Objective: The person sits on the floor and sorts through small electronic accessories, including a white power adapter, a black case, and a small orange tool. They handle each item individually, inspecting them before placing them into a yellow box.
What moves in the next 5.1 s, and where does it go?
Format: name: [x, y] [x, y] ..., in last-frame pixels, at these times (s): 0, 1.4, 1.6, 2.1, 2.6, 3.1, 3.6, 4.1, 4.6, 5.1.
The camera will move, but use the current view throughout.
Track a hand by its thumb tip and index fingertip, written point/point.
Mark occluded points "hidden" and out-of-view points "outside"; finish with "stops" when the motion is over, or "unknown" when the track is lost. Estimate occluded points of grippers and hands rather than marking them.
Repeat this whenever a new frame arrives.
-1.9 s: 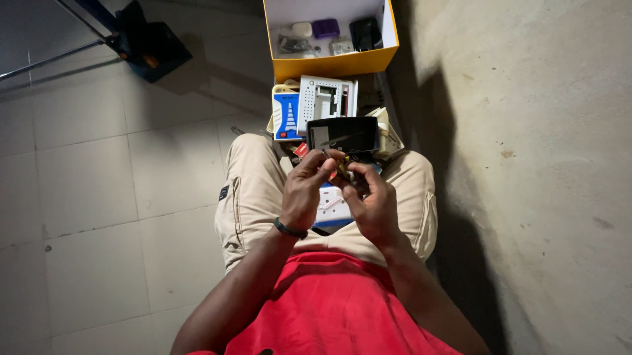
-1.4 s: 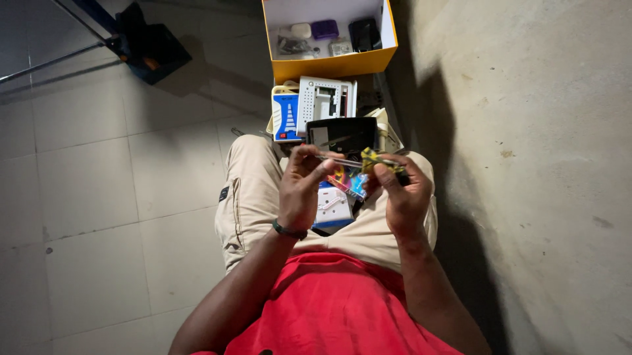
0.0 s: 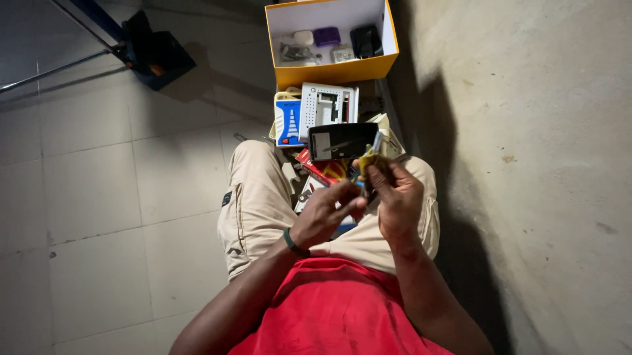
clear pen-like stick: [370, 170] [379, 186] [377, 183] [343, 158] [369, 175] [350, 157] [318, 174] [317, 166] [314, 164] [304, 163]
yellow and black strap bundle: [369, 165] [383, 159] [382, 148] [345, 166] [365, 156] [350, 170] [330, 177] [344, 193] [345, 180] [370, 172]
left hand: [363, 202]/[361, 201] [365, 220]/[369, 227] [370, 214]/[364, 213] [345, 193]/[341, 182] [360, 207]/[366, 205] [339, 190]/[341, 163] [307, 161]/[317, 164] [287, 147]/[301, 141] [292, 154]/[298, 151] [283, 149]/[287, 150]
right hand: [370, 168]/[366, 158] [397, 148]/[388, 159] [386, 146]/[380, 159] [342, 173]/[342, 178] [371, 159]/[360, 157] [351, 178]/[346, 170] [325, 193]/[324, 187] [357, 182]/[345, 209] [340, 187]/[344, 183] [373, 169]/[371, 146]

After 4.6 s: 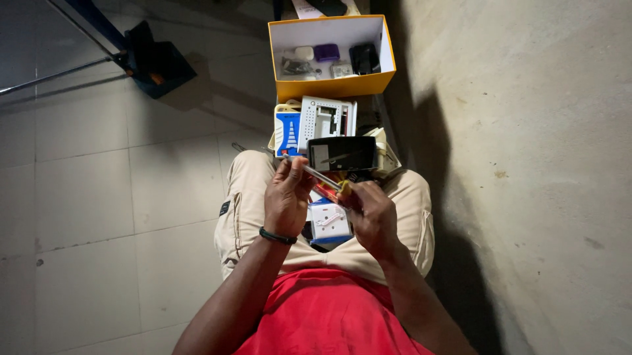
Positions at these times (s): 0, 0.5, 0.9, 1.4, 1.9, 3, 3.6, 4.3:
clear pen-like stick: [315, 174] [305, 171] [326, 169] [336, 156] [326, 111] [287, 43] [281, 49] [282, 67]
yellow and black strap bundle: [345, 189] [370, 182] [341, 178] [343, 145] [344, 117] [297, 47] [291, 49] [286, 67]
left hand: [294, 163]/[299, 160] [285, 158]/[289, 158] [331, 167]/[332, 166] [335, 146]/[331, 135] [326, 107]/[322, 100] [282, 49]/[282, 36] [267, 53]/[274, 35] [275, 61]/[270, 41]
right hand: [340, 196]/[344, 193] [373, 180]/[371, 157] [340, 189]/[337, 185] [340, 167]/[338, 164] [330, 116]/[331, 114] [292, 50]/[290, 51] [285, 54]/[284, 57] [290, 70]/[288, 71]

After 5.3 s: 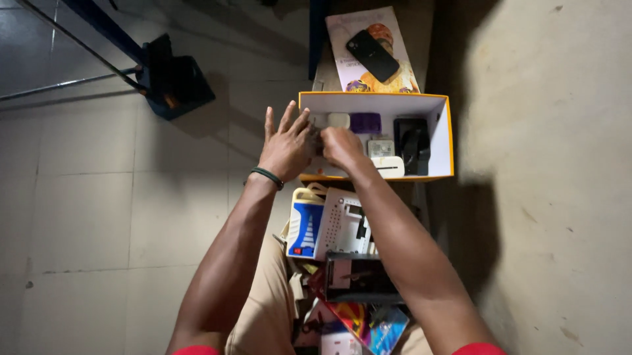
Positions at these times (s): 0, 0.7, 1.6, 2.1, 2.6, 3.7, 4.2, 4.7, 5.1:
yellow and black strap bundle: hidden [377, 299] outside outside outside outside outside [443, 352] outside
open black case: [364, 278] [364, 278] [364, 278] [364, 278] [364, 278] [364, 278] [364, 278] [372, 288] [372, 311]
left hand: [306, 151]/[310, 121] [365, 307]/[363, 294] outside outside outside outside outside [337, 323]/[341, 317] [334, 350]/[336, 345]
right hand: [331, 146]/[330, 146] [371, 313]/[374, 277] outside outside outside outside outside [438, 350]/[439, 335] outside/[449, 350]

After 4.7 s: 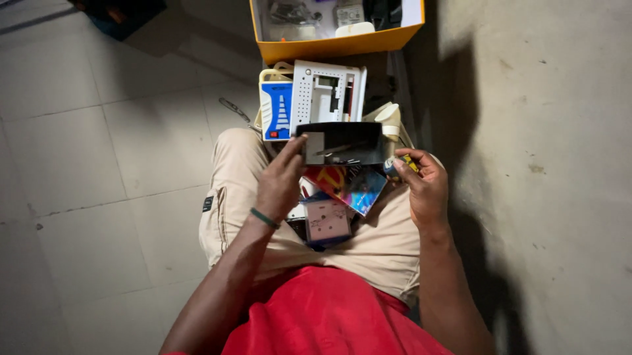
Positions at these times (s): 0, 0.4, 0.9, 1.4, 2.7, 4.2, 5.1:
yellow and black strap bundle: [402, 165] [403, 170] hidden hidden [359, 215] [349, 215] [363, 221]
open black case: [340, 144] [339, 158] [335, 161] [334, 159] [336, 154] stops
small silver metal piece: hidden hidden hidden hidden [341, 190] [338, 206] [335, 211]
left hand: [304, 165]/[305, 156] [302, 182]/[302, 175] [305, 189]/[304, 183] [299, 185]/[302, 183] [334, 203]/[340, 186] [334, 210]/[331, 206] [340, 208]/[338, 206]
right hand: [397, 163]/[397, 152] [403, 167]/[405, 159] [354, 168]/[357, 160] [344, 159]/[344, 152] [348, 192]/[341, 188] [358, 192]/[345, 195] [340, 212]/[344, 206]

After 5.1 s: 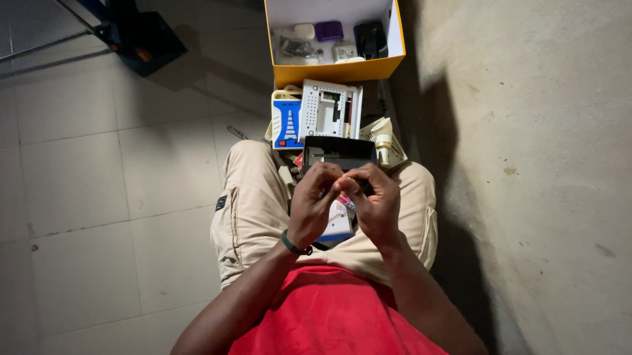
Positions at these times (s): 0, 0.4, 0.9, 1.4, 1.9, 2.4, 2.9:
yellow and black strap bundle: [363, 186] [357, 184] [350, 182] [352, 140] [361, 147] [351, 153] [349, 152]
small silver metal piece: [338, 189] [336, 192] [340, 174] [328, 134] [314, 133] [318, 143] [308, 136]
left hand: [343, 182]/[341, 181] [331, 192]/[340, 205] [336, 175]/[336, 176] [324, 138]/[320, 135] [311, 136]/[305, 138] [318, 147]/[313, 143] [307, 138]/[303, 138]
right hand: [344, 181]/[346, 180] [338, 199]/[340, 195] [351, 167]/[346, 170] [353, 126]/[343, 126] [355, 135]/[364, 134] [358, 146]/[359, 140] [357, 136]/[357, 131]

